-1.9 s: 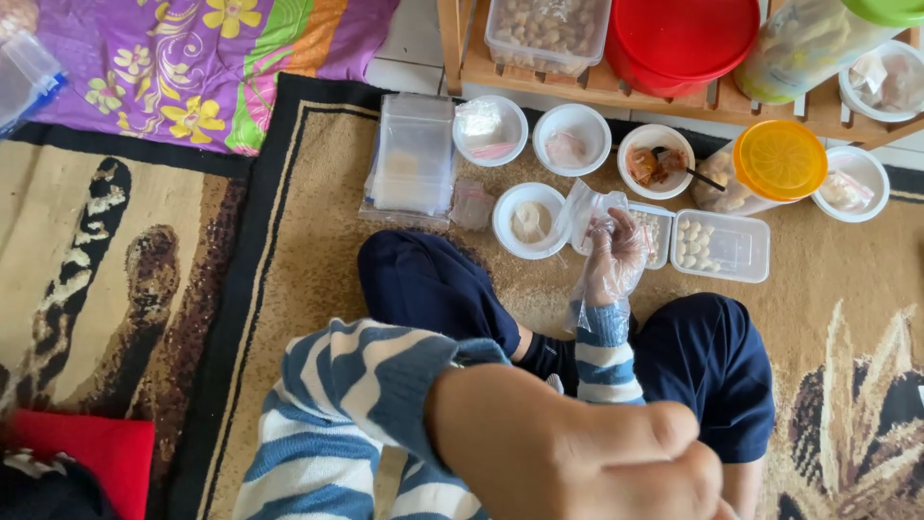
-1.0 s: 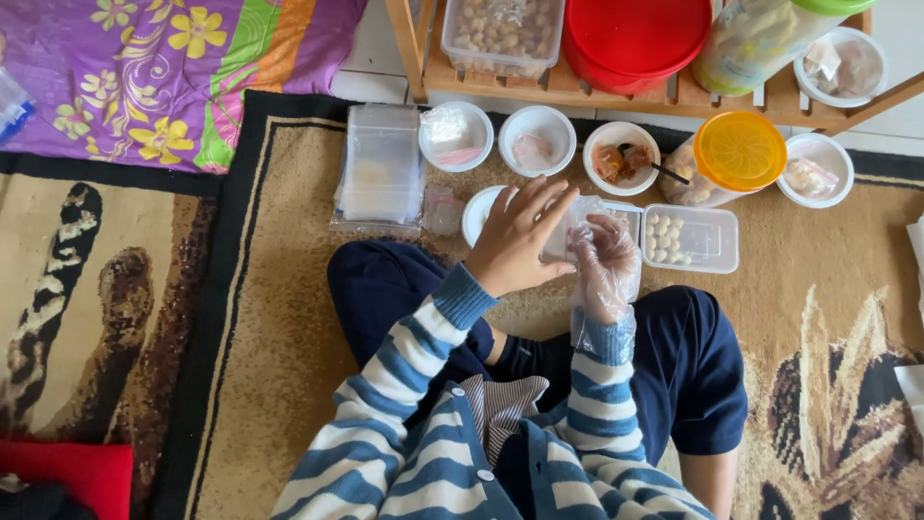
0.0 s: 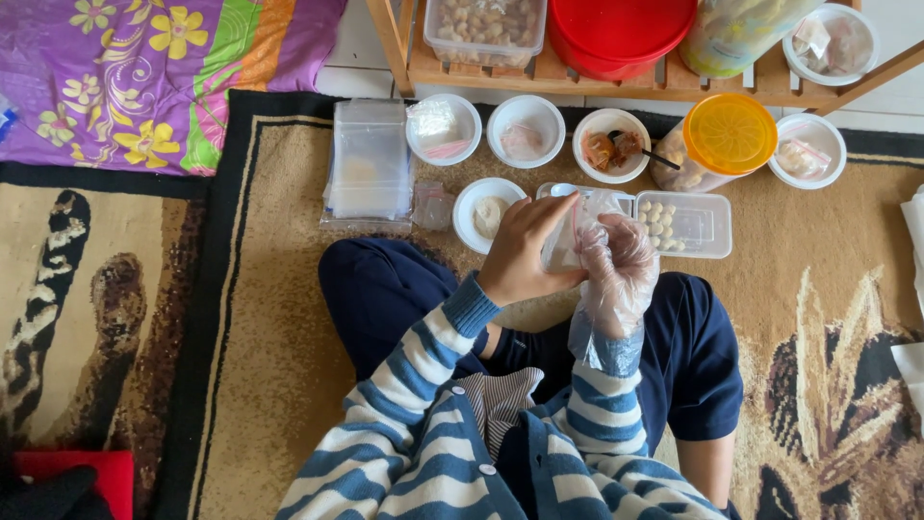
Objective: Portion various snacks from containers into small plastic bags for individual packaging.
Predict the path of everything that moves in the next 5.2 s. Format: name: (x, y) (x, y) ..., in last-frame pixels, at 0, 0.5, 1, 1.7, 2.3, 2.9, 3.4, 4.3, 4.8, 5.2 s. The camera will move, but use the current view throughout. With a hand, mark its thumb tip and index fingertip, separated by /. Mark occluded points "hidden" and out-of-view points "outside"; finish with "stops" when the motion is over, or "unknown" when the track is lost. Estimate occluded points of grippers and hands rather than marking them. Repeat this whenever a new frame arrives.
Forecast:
small clear plastic bag: (570, 234) (574, 223) (569, 230) (560, 231) (563, 234) (567, 240) (555, 239) (543, 232) (538, 264) (537, 272)
left hand: (591, 276)/(579, 192) (558, 237)/(561, 210) (555, 242)/(556, 227) (542, 239)/(544, 222) (542, 241)/(547, 228) (553, 250)/(555, 229) (547, 255)/(547, 246) (525, 260)/(534, 242) (540, 291)/(557, 234) (553, 301)/(554, 244)
right hand: (597, 231)/(605, 222) (576, 224)/(581, 211) (582, 228)/(583, 214) (568, 231)/(570, 215) (575, 233)/(576, 218) (572, 237)/(570, 223) (558, 245)/(562, 226) (566, 247)/(567, 223) (548, 261)/(547, 245) (545, 271)/(543, 253)

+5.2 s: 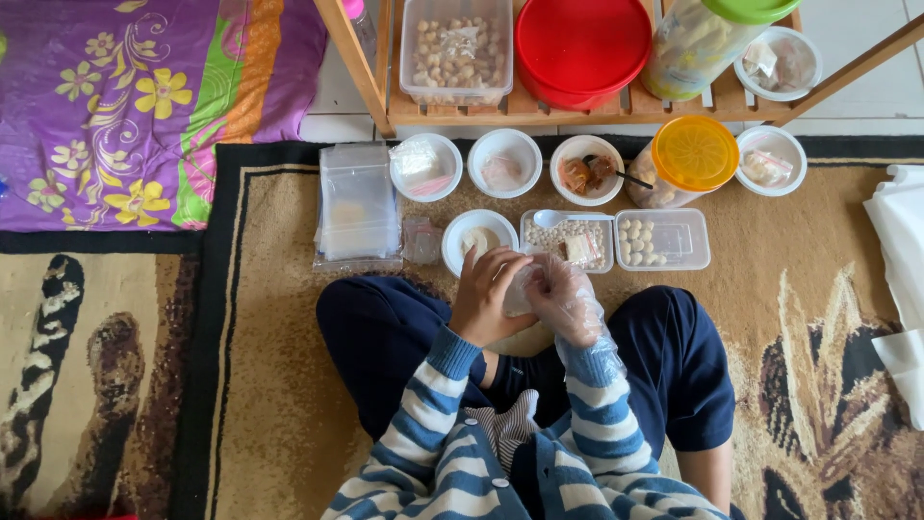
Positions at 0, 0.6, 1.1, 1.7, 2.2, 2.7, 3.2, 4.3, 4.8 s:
small clear plastic bag: (520, 286) (463, 278) (455, 284) (436, 289) (441, 298) (488, 281) (490, 282) (474, 291) (439, 313)
white plastic spoon: (566, 217) (566, 217) (566, 217) (535, 232) (532, 221) (367, 297) (282, 370) (456, 137) (528, 78)
black spoon: (618, 172) (587, 181) (583, 181) (609, 196) stops
left hand: (538, 314)/(533, 257) (486, 294)/(470, 254) (469, 290)/(457, 253) (443, 289)/(436, 256) (422, 281)/(444, 253) (481, 244)/(522, 245) (496, 240)/(530, 249) (477, 268)/(498, 259) (447, 279)/(460, 268)
right hand: (528, 284)/(524, 267) (589, 212)/(603, 196) (592, 199)/(596, 199) (551, 246)/(551, 238) (563, 236)/(575, 241) (546, 217)/(541, 244) (530, 231)/(506, 229) (524, 112)/(512, 105) (494, 98)/(502, 119)

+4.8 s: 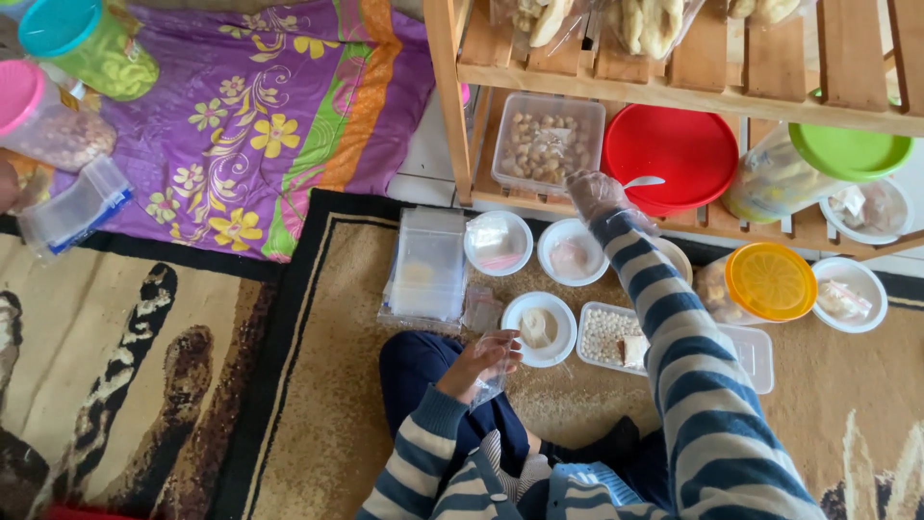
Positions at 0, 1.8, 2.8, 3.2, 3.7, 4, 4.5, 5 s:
small clear plastic bag: (491, 378) (502, 398) (499, 395) (495, 394) (494, 389) (490, 383) (489, 370) (513, 338)
white plastic spoon: (635, 182) (542, 160) (540, 155) (546, 157) (534, 156) (534, 167) (537, 164) (560, 203)
left hand: (505, 347)/(517, 334) (500, 348)/(526, 346) (502, 348)/(523, 345) (500, 349)/(519, 344) (499, 345)/(517, 340) (490, 339)/(510, 333) (488, 325)/(510, 318) (487, 284)/(546, 280)
right hand: (572, 169)/(576, 188) (557, 161)/(553, 159) (555, 154)/(558, 146) (556, 146)/(556, 145) (557, 149)/(580, 151) (552, 158)/(567, 160) (565, 151)/(575, 151) (572, 173)/(584, 175)

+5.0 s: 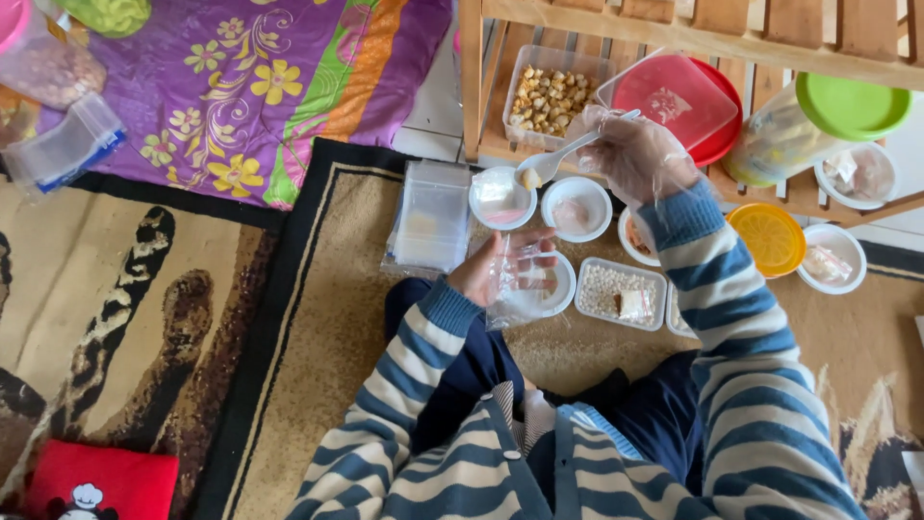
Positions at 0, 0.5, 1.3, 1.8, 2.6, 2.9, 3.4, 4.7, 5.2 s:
small clear plastic bag: (515, 283) (538, 300) (536, 282) (481, 290) (462, 297) (464, 300) (462, 300) (489, 238) (502, 250)
white plastic spoon: (570, 147) (590, 203) (565, 250) (595, 112) (531, 102) (546, 99) (534, 101) (527, 141) (528, 186)
left hand: (493, 227)/(550, 229) (527, 224)/(593, 243) (548, 230)/(583, 229) (472, 243)/(497, 231) (456, 252)/(474, 246) (462, 255)/(479, 249) (459, 254)/(477, 249) (466, 177)/(511, 175) (494, 180)/(542, 176)
right hand: (585, 116)/(596, 120) (615, 177)/(612, 173) (578, 235)/(572, 212) (629, 98)/(633, 96) (561, 91)/(560, 93) (573, 92)/(568, 96) (561, 90)/(559, 93) (566, 114)/(576, 108) (552, 152)/(544, 146)

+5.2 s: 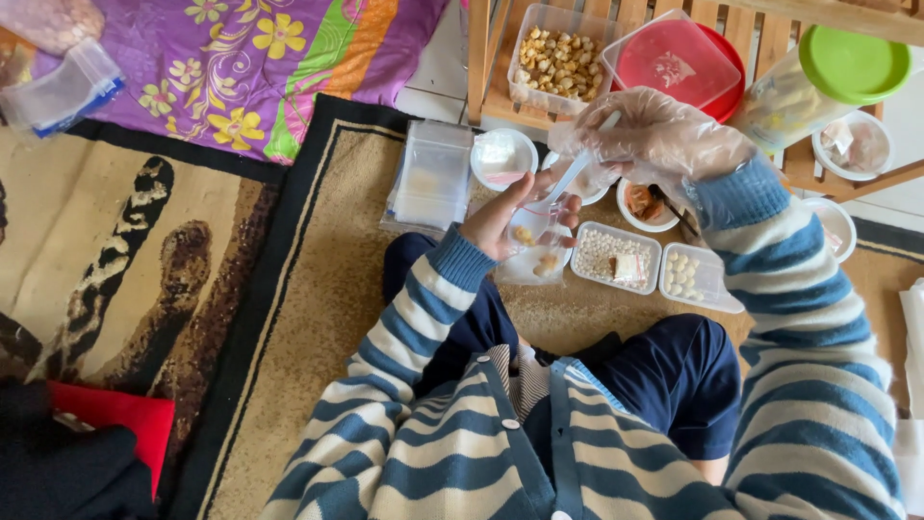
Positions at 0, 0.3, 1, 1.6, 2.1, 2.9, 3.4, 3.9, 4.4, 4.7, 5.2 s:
small clear plastic bag: (533, 246) (537, 243) (541, 246) (546, 253) (553, 240) (505, 236) (488, 235) (489, 232) (523, 218) (544, 225) (554, 260)
white plastic spoon: (563, 181) (560, 210) (570, 198) (557, 218) (568, 201) (578, 61) (555, 81) (555, 70) (600, 60) (598, 110) (622, 154)
left hand: (531, 173)/(577, 171) (543, 181)/(587, 179) (547, 187)/(585, 161) (554, 195)/(591, 170) (525, 191)/(594, 187) (470, 197)/(537, 218) (459, 209)/(518, 215) (461, 207)/(517, 209) (492, 178)/(542, 183) (519, 176)/(571, 191) (530, 206)/(595, 225)
right hand: (590, 146)/(583, 140) (578, 177)/(563, 172) (585, 170)/(577, 166) (563, 168)/(558, 179) (581, 153)/(582, 165) (613, 54)/(612, 51) (580, 65)/(578, 72) (591, 62)/(586, 68) (651, 44)/(650, 43) (658, 72)/(650, 69) (694, 100)/(679, 99)

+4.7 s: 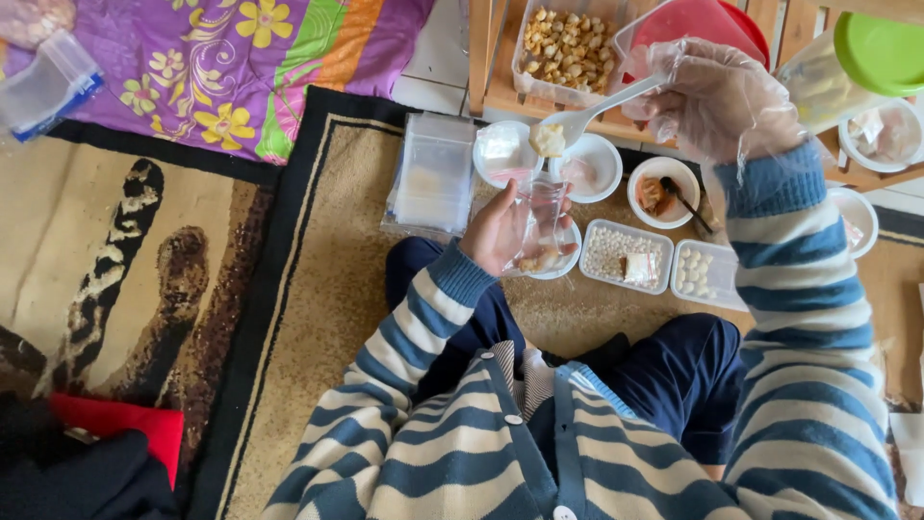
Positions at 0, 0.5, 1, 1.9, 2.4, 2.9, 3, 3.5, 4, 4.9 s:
small clear plastic bag: (541, 228) (550, 268) (566, 267) (575, 271) (566, 265) (519, 244) (512, 241) (480, 237) (484, 239) (529, 245)
white plastic spoon: (595, 110) (620, 160) (609, 211) (616, 212) (609, 205) (642, 47) (616, 52) (544, 68) (544, 59) (589, 129)
left hand: (514, 180)/(568, 191) (526, 216)/(591, 230) (545, 203)/(613, 222) (555, 209)/(620, 228) (555, 206)/(608, 218) (492, 199)/(546, 206) (483, 201)/(536, 207) (456, 202)/(503, 202) (460, 204)/(508, 205) (510, 182)/(560, 209)
right hand: (658, 69)/(649, 68) (694, 105)/(678, 103) (640, 158)/(624, 166) (657, 136)/(641, 157) (642, 147)/(622, 148) (711, 3)/(696, 14) (666, 23)/(653, 36) (575, 62)/(567, 64) (579, 49)/(575, 57) (660, 89)/(637, 89)

